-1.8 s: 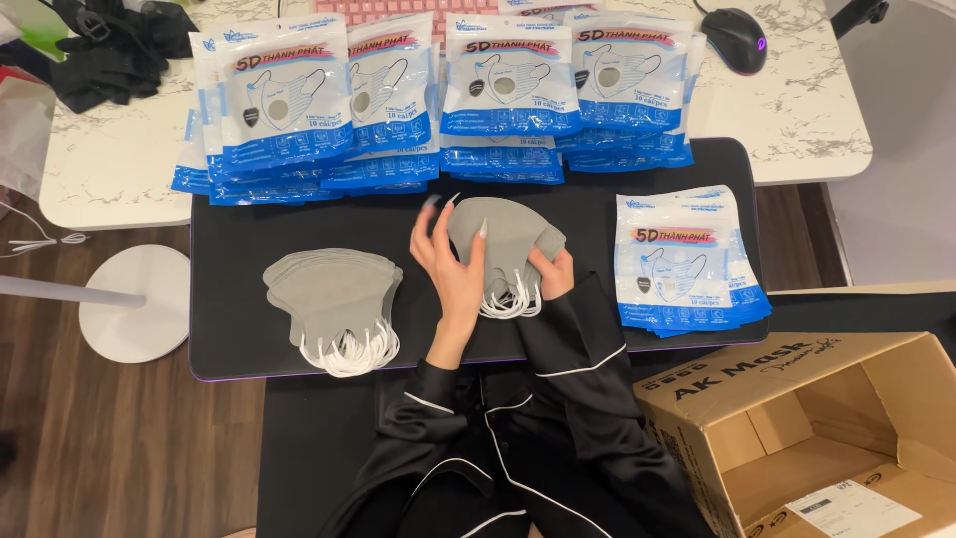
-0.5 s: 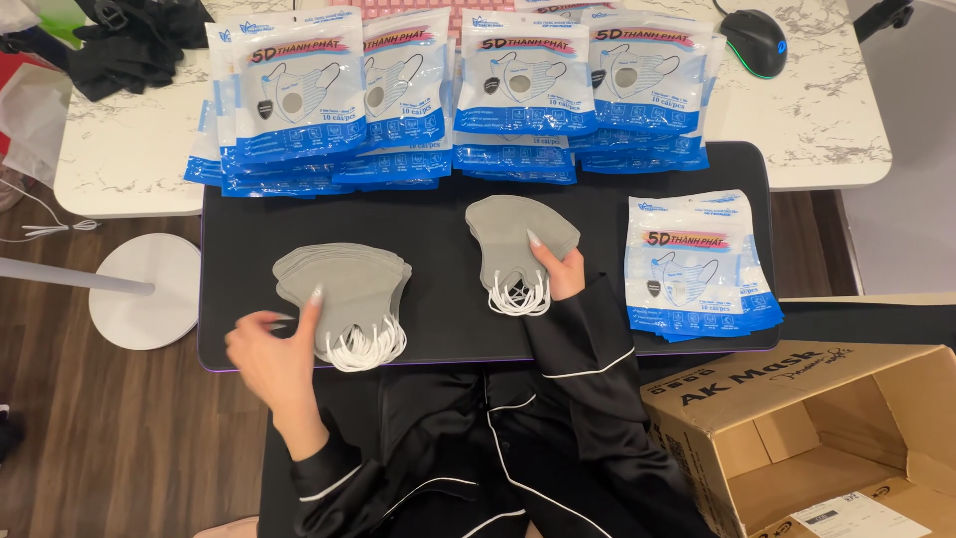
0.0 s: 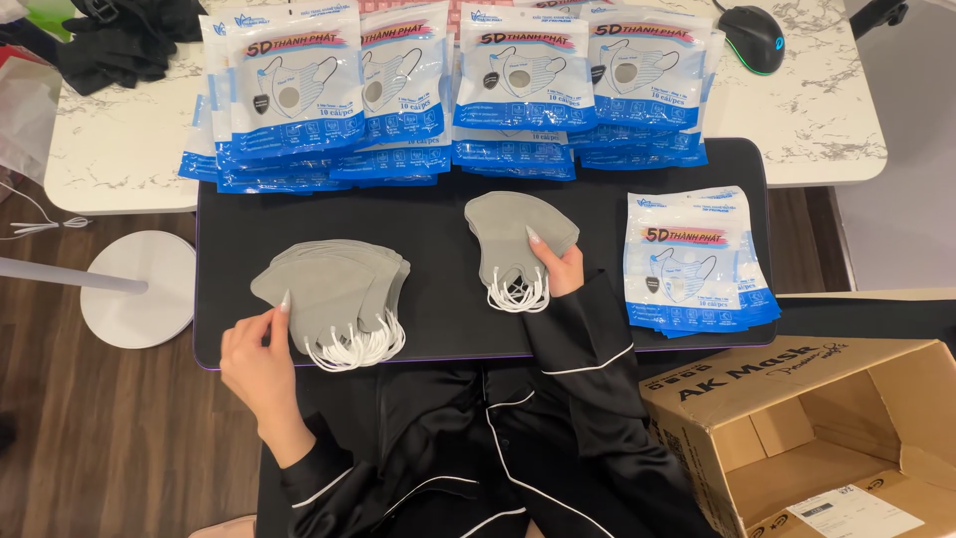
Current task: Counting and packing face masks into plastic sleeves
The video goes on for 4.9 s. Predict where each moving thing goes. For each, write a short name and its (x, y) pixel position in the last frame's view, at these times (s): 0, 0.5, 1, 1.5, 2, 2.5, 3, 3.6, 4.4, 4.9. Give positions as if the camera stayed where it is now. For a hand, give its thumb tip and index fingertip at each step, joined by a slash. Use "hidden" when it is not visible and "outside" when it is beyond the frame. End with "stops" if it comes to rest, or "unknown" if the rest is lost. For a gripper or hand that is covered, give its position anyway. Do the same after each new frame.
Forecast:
grey face mask: (314, 290) (279, 273) (254, 277) (222, 300) (294, 285) (522, 222) hidden hidden hidden hidden
grey face mask: hidden hidden hidden hidden hidden (341, 284) (341, 284) (336, 286) (296, 290) (276, 284)
left hand: (283, 306)/(280, 317) (251, 306)/(250, 299) (242, 311)/(213, 294) (202, 324)/(181, 304) (308, 304)/(290, 304) (517, 236)/(487, 212) (516, 277)/(456, 224) (318, 299)/(290, 314) (278, 305)/(275, 322) (255, 303)/(270, 318)

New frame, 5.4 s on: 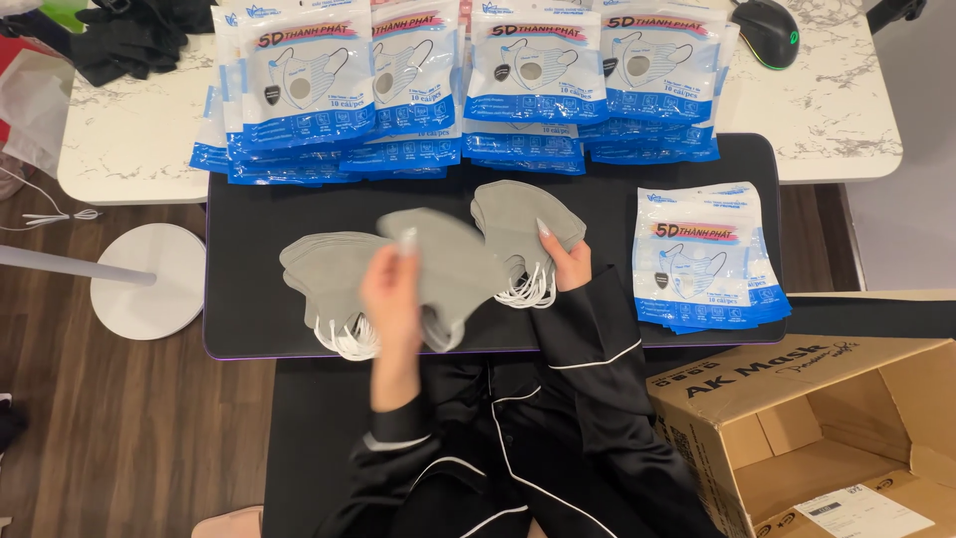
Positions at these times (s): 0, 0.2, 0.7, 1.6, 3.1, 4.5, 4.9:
stack of grey face masks: (524, 226) (523, 239) (527, 228) (524, 269) (717, 292) (724, 308) (645, 300)
white and blue plastic sleeve: (698, 256) (698, 256) (698, 256) (698, 256) (698, 256) (643, 246) (620, 245)
grey face mask: (445, 262) (516, 220) hidden hidden hidden hidden hidden
left hand: (411, 252)/(410, 256) (477, 219)/(482, 223) (499, 224)/(475, 203) (497, 245)/(505, 223) (647, 252)/(609, 249) (610, 243)/(607, 229) (519, 263)/(503, 212)
right hand: (539, 229)/(546, 216) (543, 234)/(549, 220) (540, 231)/(555, 215) (602, 225)/(563, 218) (710, 298)/(728, 285) (723, 313)/(733, 295) (646, 304)/(662, 297)

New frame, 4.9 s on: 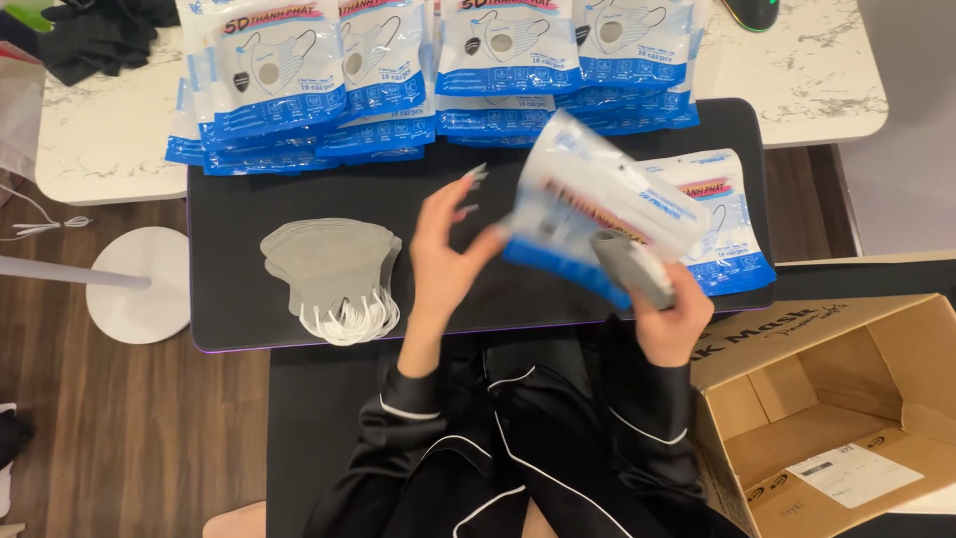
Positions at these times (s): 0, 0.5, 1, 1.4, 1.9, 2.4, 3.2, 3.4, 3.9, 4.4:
stack of grey face masks: (633, 269) (548, 290) (597, 334) (529, 315) (559, 305) hidden hidden hidden hidden hidden
white and blue plastic sleeve: (600, 209) (548, 199) (492, 168) (535, 149) (530, 173) (534, 219) (519, 261) (521, 257) (515, 309) (511, 363)
left hand: (502, 234)/(483, 183) (512, 235)/(524, 208) (488, 223)/(491, 197) (510, 249)/(525, 210) (531, 268)/(547, 227) (536, 300)/(543, 255) (508, 300)/(467, 228) (517, 300)/(449, 214) (508, 311)/(499, 301) (515, 352)/(496, 349)
right hand: (634, 273)/(650, 265) (591, 268)/(580, 276) (601, 339)/(594, 317) (539, 328)/(528, 302) (555, 267)/(571, 258) (537, 292)/(532, 236) (513, 343)/(567, 243) (553, 304)/(556, 267) (535, 330)/(543, 313) (532, 363)/(556, 374)

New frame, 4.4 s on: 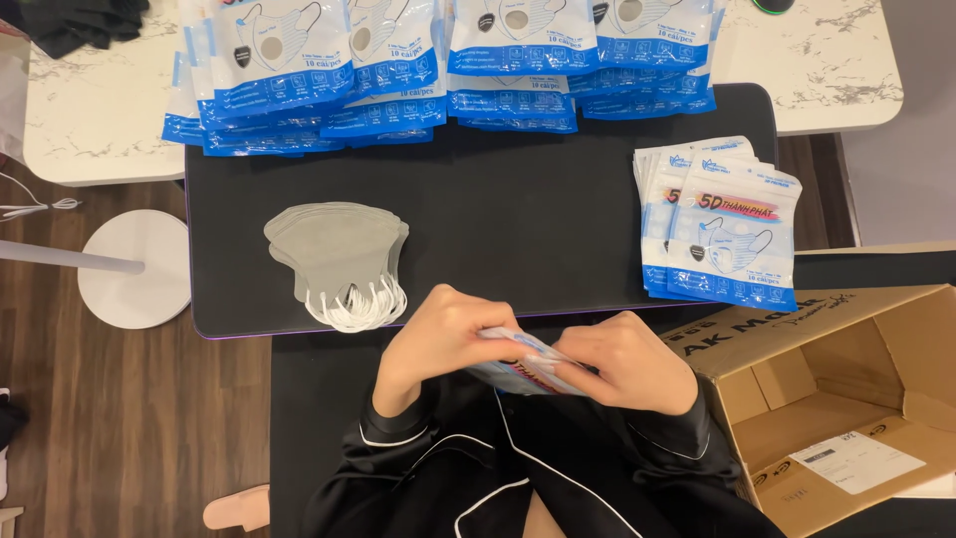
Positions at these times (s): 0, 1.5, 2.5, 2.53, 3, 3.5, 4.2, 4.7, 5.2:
white and blue plastic sleeve: (526, 363) (776, 53) (749, 77) stops
grey face mask: (335, 247) (335, 247) (335, 247) (335, 247) (323, 253) (253, 264) (493, 209) (506, 180) (505, 174)
left hand: (532, 352)/(512, 349) (283, 318)/(283, 312) (305, 253)/(274, 241) (304, 252)/(273, 242) (294, 250)/(277, 270) (211, 280)/(227, 278) (449, 192)/(454, 185) (498, 199)/(471, 173) (504, 168)/(474, 166)
right hand: (548, 363)/(572, 374) (786, 78)/(842, 58) (516, 228)/(516, 205) (519, 226)/(518, 204) (523, 227)/(513, 216) (525, 221)/(519, 200) (569, 188)/(517, 166) (525, 165)/(521, 154) (524, 158)/(515, 146)

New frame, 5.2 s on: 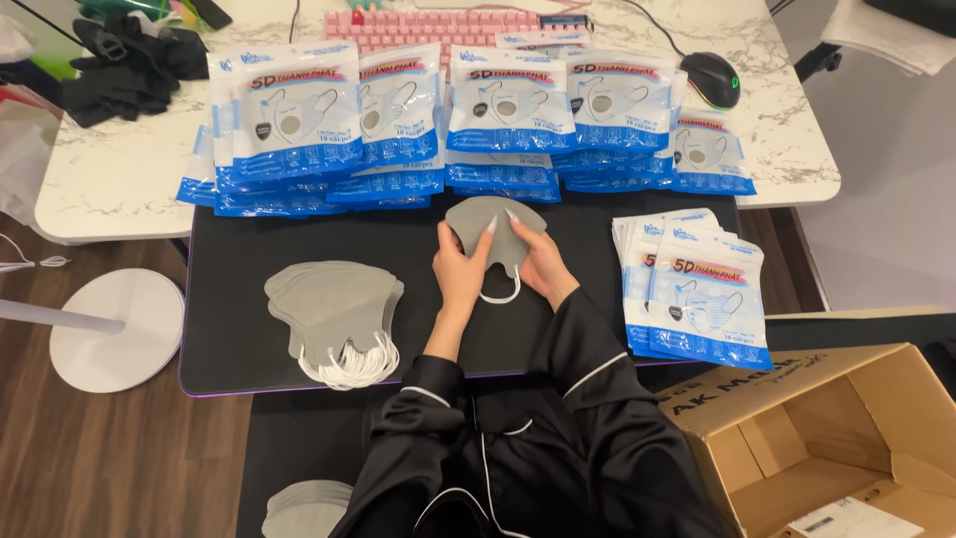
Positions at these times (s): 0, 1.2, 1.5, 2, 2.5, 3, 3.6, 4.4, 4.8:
grey face mask: (332, 305) (332, 305) (332, 305) (317, 300) (404, 258) (498, 234) hidden hidden hidden
grey face mask: hidden hidden hidden hidden hidden (334, 300) (334, 300) (305, 302) (327, 298)
left hand: (493, 224)/(465, 223) (323, 292)/(278, 310) (299, 292)/(268, 316) (264, 293)/(254, 308) (355, 249)/(341, 252) (463, 206)/(455, 214) (373, 286)/(347, 277) (260, 314)/(262, 320) (305, 297)/(281, 310)
right hand: (512, 216)/(503, 206) (510, 217)/(499, 210) (509, 219)/(499, 210) (507, 221)/(497, 211) (507, 221)/(498, 212) (555, 198)/(493, 205) (514, 216)/(501, 215) stops

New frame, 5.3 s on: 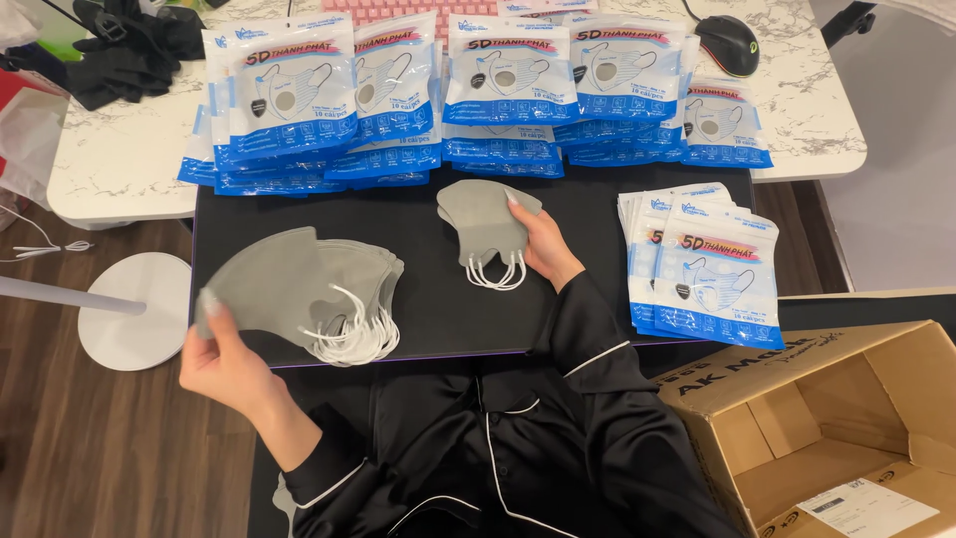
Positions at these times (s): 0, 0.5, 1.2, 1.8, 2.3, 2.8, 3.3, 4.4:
grey face mask: (269, 284) (490, 221) hidden hidden hidden hidden hidden hidden
grey face mask: hidden (329, 282) (329, 282) (329, 282) (298, 282) (266, 283) (413, 232) hidden
left hand: (222, 302)/(228, 305) (448, 210)/(441, 203) (454, 221)/(417, 199) (301, 280)/(280, 306) (261, 289)/(264, 301) (227, 293)/(233, 295) (369, 248)/(368, 254) (460, 248)/(428, 218)

